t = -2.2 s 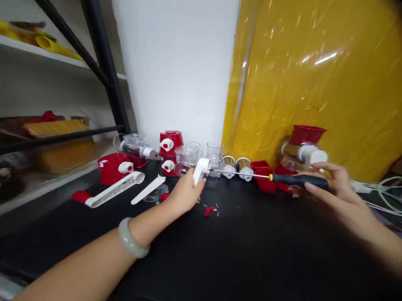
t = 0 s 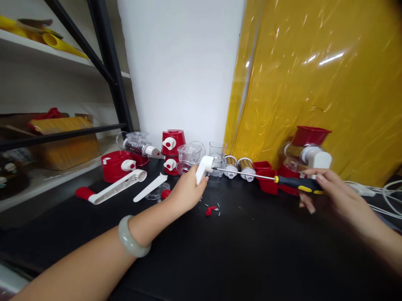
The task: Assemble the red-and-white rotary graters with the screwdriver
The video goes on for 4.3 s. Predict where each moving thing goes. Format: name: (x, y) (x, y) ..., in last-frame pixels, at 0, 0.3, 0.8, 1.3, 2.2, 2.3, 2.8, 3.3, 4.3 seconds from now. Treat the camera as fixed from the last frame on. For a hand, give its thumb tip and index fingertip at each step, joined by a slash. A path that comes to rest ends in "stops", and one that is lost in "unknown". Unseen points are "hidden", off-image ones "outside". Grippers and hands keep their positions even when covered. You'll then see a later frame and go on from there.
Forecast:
right hand: (312, 177)/(306, 178) (310, 182)/(306, 185) (310, 182)/(310, 188) (309, 182)/(304, 178) (310, 179)/(308, 177) (307, 186)/(307, 174) (311, 186)/(313, 170) (315, 182)/(311, 170) (310, 176)/(315, 191)

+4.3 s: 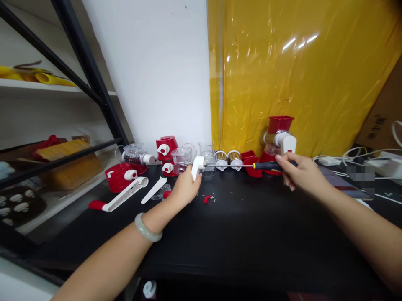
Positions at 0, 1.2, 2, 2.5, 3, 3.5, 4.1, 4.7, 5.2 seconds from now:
white plastic crank arm: (196, 169) (195, 169) (198, 170) (197, 170) (196, 170) (196, 169) (199, 170) (202, 178) (206, 182)
black and yellow screwdriver: (252, 166) (250, 166) (253, 167) (251, 165) (249, 164) (249, 168) (252, 168) (270, 159) (265, 169)
left hand: (201, 176)/(199, 173) (201, 177)/(199, 174) (202, 178)/(199, 174) (201, 178)/(199, 177) (202, 178)/(199, 177) (202, 177)/(198, 175) (202, 178)/(199, 176) (202, 194)/(202, 184) (203, 194)/(204, 190)
right hand: (274, 158)/(281, 169) (271, 167)/(274, 165) (272, 161)/(277, 171) (273, 165)/(274, 162) (274, 166)/(273, 156) (268, 160)/(276, 175) (269, 159)/(281, 173) (292, 148)/(299, 159) (286, 154)/(293, 164)

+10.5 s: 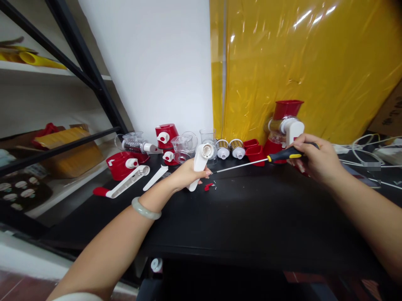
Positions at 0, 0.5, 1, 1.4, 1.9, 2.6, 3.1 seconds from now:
black and yellow screwdriver: (267, 159) (267, 158) (265, 157) (264, 156) (285, 154) (284, 155) (282, 156)
left hand: (211, 175)/(209, 172) (210, 174)/(208, 172) (210, 172)/(207, 170) (210, 172)/(207, 170) (212, 166)/(207, 166) (210, 161)/(204, 167) (210, 161)/(205, 165)
right hand: (290, 144)/(295, 150) (289, 145)/(293, 148) (288, 147)/(290, 145) (288, 146)/(291, 143) (313, 138)/(316, 138) unknown

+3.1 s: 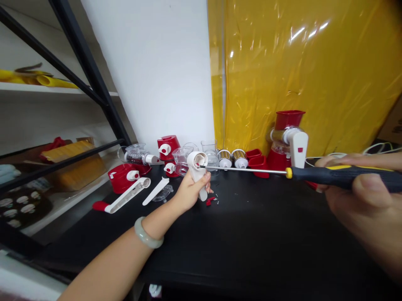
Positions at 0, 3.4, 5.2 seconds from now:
white plastic crank arm: (197, 171) hidden (180, 162)
black and yellow screwdriver: (288, 173) (269, 168) hidden
right hand: (353, 176)/(338, 174) (306, 160)/(295, 154) unknown

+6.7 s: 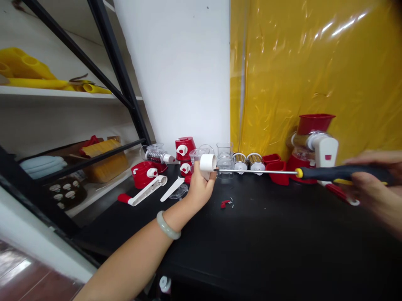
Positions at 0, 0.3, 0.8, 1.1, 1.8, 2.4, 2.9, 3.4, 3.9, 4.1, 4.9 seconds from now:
white plastic crank arm: (206, 166) (206, 165) (206, 163) (205, 161) (201, 161) (191, 154) stops
black and yellow screwdriver: hidden (293, 173) (284, 170) (280, 170) (271, 163) (250, 148) (253, 147) (255, 145) (256, 146) (256, 145) (258, 141)
left hand: (214, 171)/(209, 167) (213, 171)/(208, 166) (213, 170)/(208, 165) (212, 167)/(206, 162) (206, 168)/(202, 163) (197, 159)/(191, 157) (197, 160)/(192, 157) (197, 159)/(191, 157) (198, 160)/(192, 158) stops

